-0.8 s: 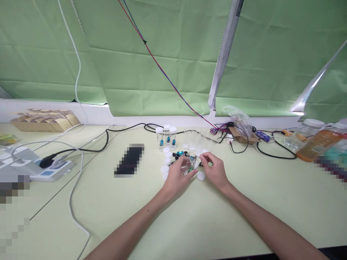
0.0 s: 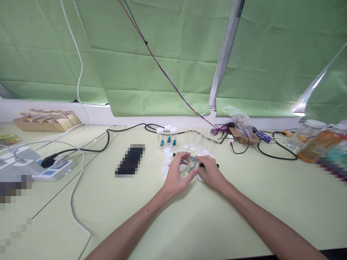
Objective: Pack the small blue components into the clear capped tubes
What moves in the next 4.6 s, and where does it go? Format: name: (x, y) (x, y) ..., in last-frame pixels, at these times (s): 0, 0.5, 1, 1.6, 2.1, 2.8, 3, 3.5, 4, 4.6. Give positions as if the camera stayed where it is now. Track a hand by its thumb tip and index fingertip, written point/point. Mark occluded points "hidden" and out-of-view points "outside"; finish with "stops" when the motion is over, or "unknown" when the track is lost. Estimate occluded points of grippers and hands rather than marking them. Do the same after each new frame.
clear plastic tube: (190, 165) (190, 165) (190, 164) (191, 163) (191, 163) (193, 167) (194, 167) (194, 169) (196, 171) (197, 171)
white tube cap: hidden hidden (198, 158) (199, 156) (200, 155) (200, 157) (200, 156) (204, 160) (208, 164) (209, 163)
left hand: (196, 168)/(192, 156) (196, 168)/(192, 156) (197, 168)/(193, 157) (196, 166)/(194, 162) (196, 165)/(193, 168) (200, 171)/(197, 170) (200, 171)/(196, 170) (200, 173)/(196, 167) (202, 175)/(200, 168) (202, 175)/(200, 168)
right hand: (196, 167)/(193, 159) (197, 167)/(192, 161) (199, 163)/(193, 155) (200, 158)/(197, 154) (204, 154)/(203, 154) (202, 156)/(202, 155) (202, 157)/(198, 154) (201, 159)/(200, 160) (201, 161)/(201, 167) (203, 159)/(203, 167)

